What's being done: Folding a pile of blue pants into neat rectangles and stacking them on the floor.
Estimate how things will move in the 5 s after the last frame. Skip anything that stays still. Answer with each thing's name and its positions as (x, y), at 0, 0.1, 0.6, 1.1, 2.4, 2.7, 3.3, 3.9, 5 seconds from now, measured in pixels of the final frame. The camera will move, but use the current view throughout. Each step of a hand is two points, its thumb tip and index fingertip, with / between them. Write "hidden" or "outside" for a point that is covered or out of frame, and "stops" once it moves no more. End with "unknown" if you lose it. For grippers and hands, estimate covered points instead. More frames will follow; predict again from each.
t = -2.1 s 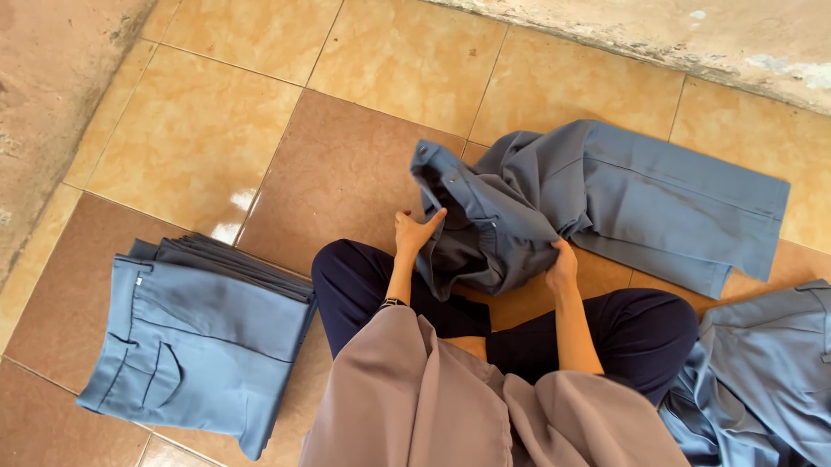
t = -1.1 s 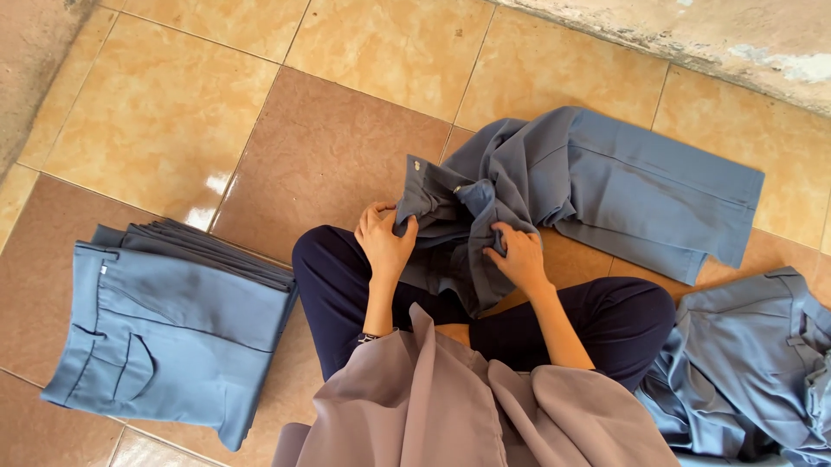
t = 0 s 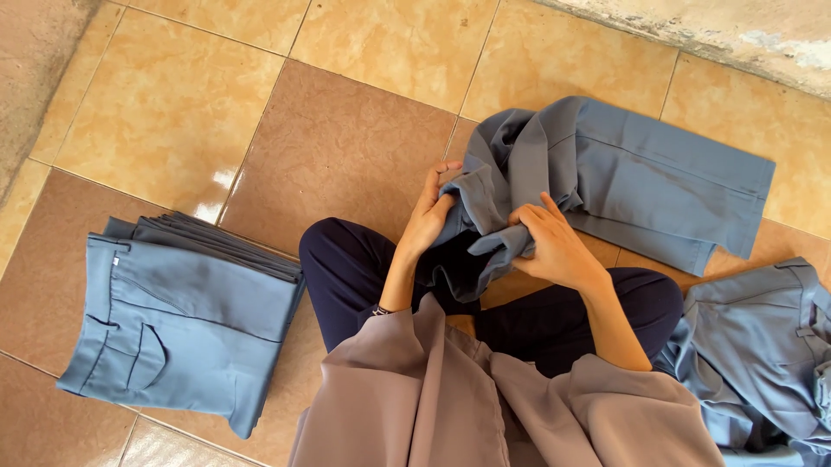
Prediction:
blue pants: (578, 179) (576, 179) (574, 179) (579, 180) (590, 172) (545, 192) (547, 147) (534, 158) (440, 145)
left hand: (450, 202)/(459, 164) (452, 204)/(471, 160) (446, 188)/(467, 174) (448, 196)/(447, 191) (465, 209)/(498, 208) (402, 201)/(414, 226) (337, 89)/(342, 70) (360, 193)/(347, 155) (423, 205)/(410, 161)
right hand: (516, 264)/(513, 227) (506, 268)/(509, 229) (511, 224)/(504, 223) (501, 257)/(488, 216) (519, 225)/(503, 187) (537, 196)/(526, 178) (724, 158)/(727, 132) (601, 231)/(603, 226) (560, 247)/(588, 203)

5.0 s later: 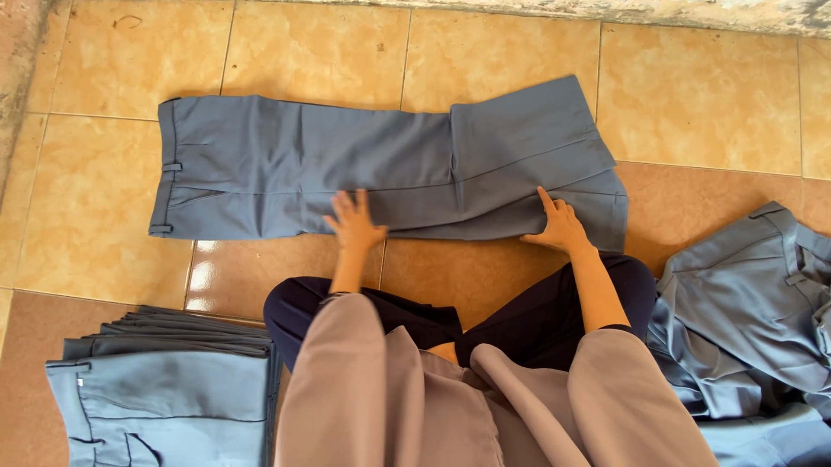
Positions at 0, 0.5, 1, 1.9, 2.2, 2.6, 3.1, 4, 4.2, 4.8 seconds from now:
blue pants: (383, 166) (359, 165) (367, 168) (375, 168) (377, 172) (372, 179) (383, 186) (387, 184) (385, 185) (400, 186)
left hand: (383, 228)/(358, 188) (358, 214)/(337, 193) (431, 226)/(426, 196) (432, 211)/(438, 182) (445, 234)/(454, 215) (433, 247)/(433, 213) (445, 248)/(438, 222) (451, 250)/(450, 248) (453, 252)/(451, 248) (444, 243)/(428, 214)
right hand: (524, 239)/(541, 189) (554, 206)/(590, 202) (578, 169)/(592, 151) (558, 179)/(573, 169) (570, 250)/(594, 232) (579, 210)/(608, 208) (615, 199)/(624, 187) (614, 216)/(618, 207) (604, 224)/(619, 216) (643, 198)/(649, 206)

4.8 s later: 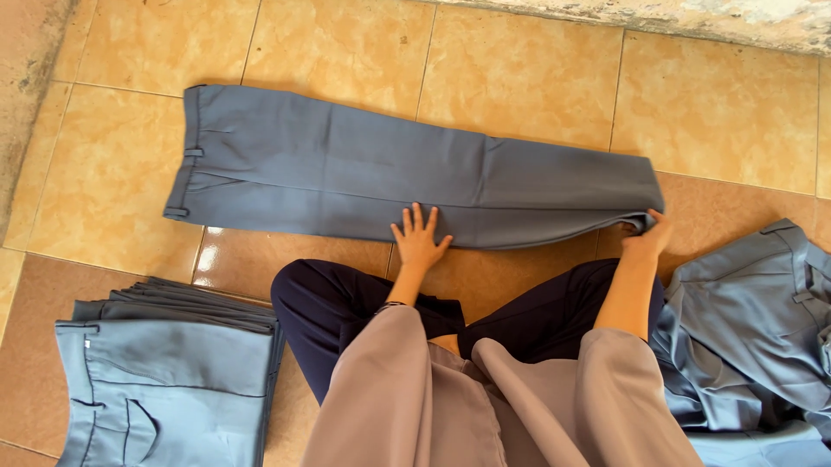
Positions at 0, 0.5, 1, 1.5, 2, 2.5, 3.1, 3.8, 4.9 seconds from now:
blue pants: (409, 179) (399, 179) (395, 176) (379, 175) (391, 183) (434, 186) (425, 188) (439, 188) (445, 201)
left hand: (449, 238)/(434, 208) (491, 219)/(483, 211) (481, 214)/(482, 210) (394, 210)/(391, 203) (422, 222)/(415, 212) (452, 222)/(445, 211) (421, 227)/(413, 224) (436, 229)/(428, 224) (453, 216)/(450, 201)
right hand: (650, 205)/(656, 213) (550, 197)/(561, 186) (493, 236)/(506, 205) (519, 215)/(537, 209) (545, 209)/(553, 204) (572, 209)/(595, 195) (565, 212)/(579, 208) (594, 195)/(597, 186) (508, 224)/(517, 204)

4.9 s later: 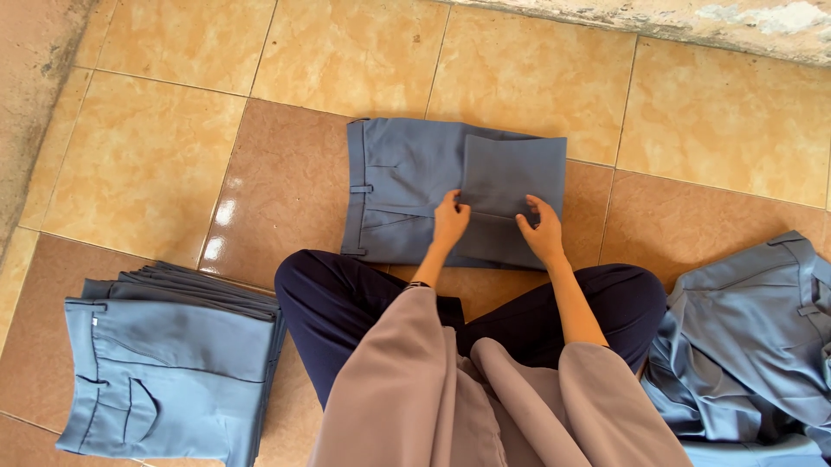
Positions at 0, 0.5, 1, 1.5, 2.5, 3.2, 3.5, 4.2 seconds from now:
blue pants: (454, 192) (448, 193) (504, 189) (481, 187) (564, 91) (497, 186) (495, 205) (492, 202)
left hand: (462, 206)/(459, 192) (403, 202)/(388, 202) (459, 203)/(453, 197) (403, 204)/(387, 184) (436, 209)/(424, 195) (448, 249)/(432, 223) (451, 260)/(438, 253) (432, 188)/(418, 179)
right hand: (517, 216)/(527, 197) (514, 214)/(526, 209) (589, 204)/(597, 197) (527, 211)/(544, 189) (579, 111)/(578, 99) (497, 272)/(478, 254) (548, 209)/(563, 198) (550, 197)/(568, 176)

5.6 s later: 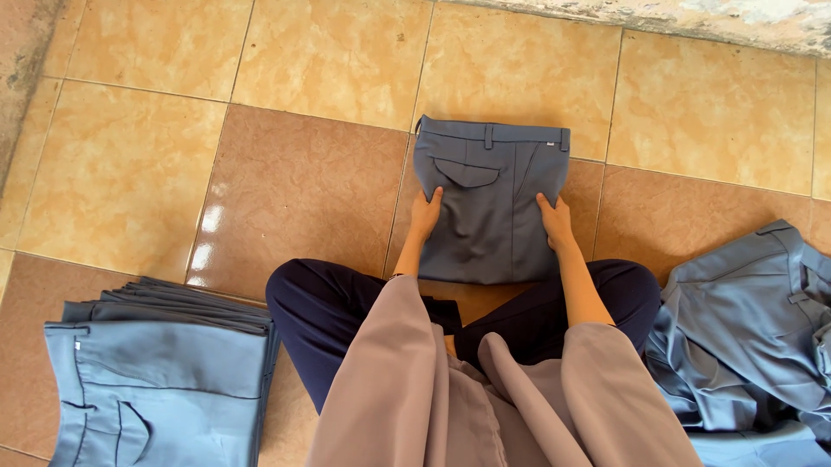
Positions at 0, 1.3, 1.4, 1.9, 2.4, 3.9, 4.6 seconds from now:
blue pants: (491, 201) (189, 417) (198, 403) (176, 436) (158, 416) stops
left hand: (441, 187)/(432, 189) outside outside outside outside (196, 323)/(147, 333) (451, 197)/(432, 170)
right hand: (540, 192)/(546, 192) (188, 361)/(199, 345) (195, 367)/(213, 343) (162, 400)/(157, 372) (139, 454)/(93, 429) (201, 322)/(181, 284) (458, 194)/(479, 164)

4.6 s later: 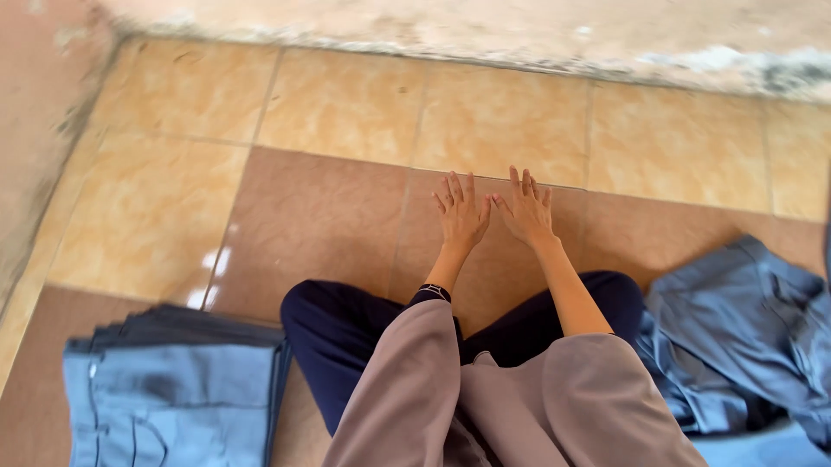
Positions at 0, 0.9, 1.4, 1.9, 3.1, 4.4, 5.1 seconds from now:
blue pants: (740, 318) (740, 318) (745, 344) (721, 337) (485, 185) (485, 204) (487, 208)
left hand: (488, 198)/(469, 174) (688, 344)/(698, 307) (682, 345)/(681, 278) (677, 319)/(678, 302) (440, 251)/(440, 236) (402, 256)/(403, 229) (424, 285)/(420, 277)
right hand: (495, 195)/(514, 167) (676, 340)/(749, 366) (684, 330)/(683, 323) (699, 378)/(755, 380) (498, 247)/(489, 213) (522, 192)/(526, 174) (462, 200)/(454, 160)

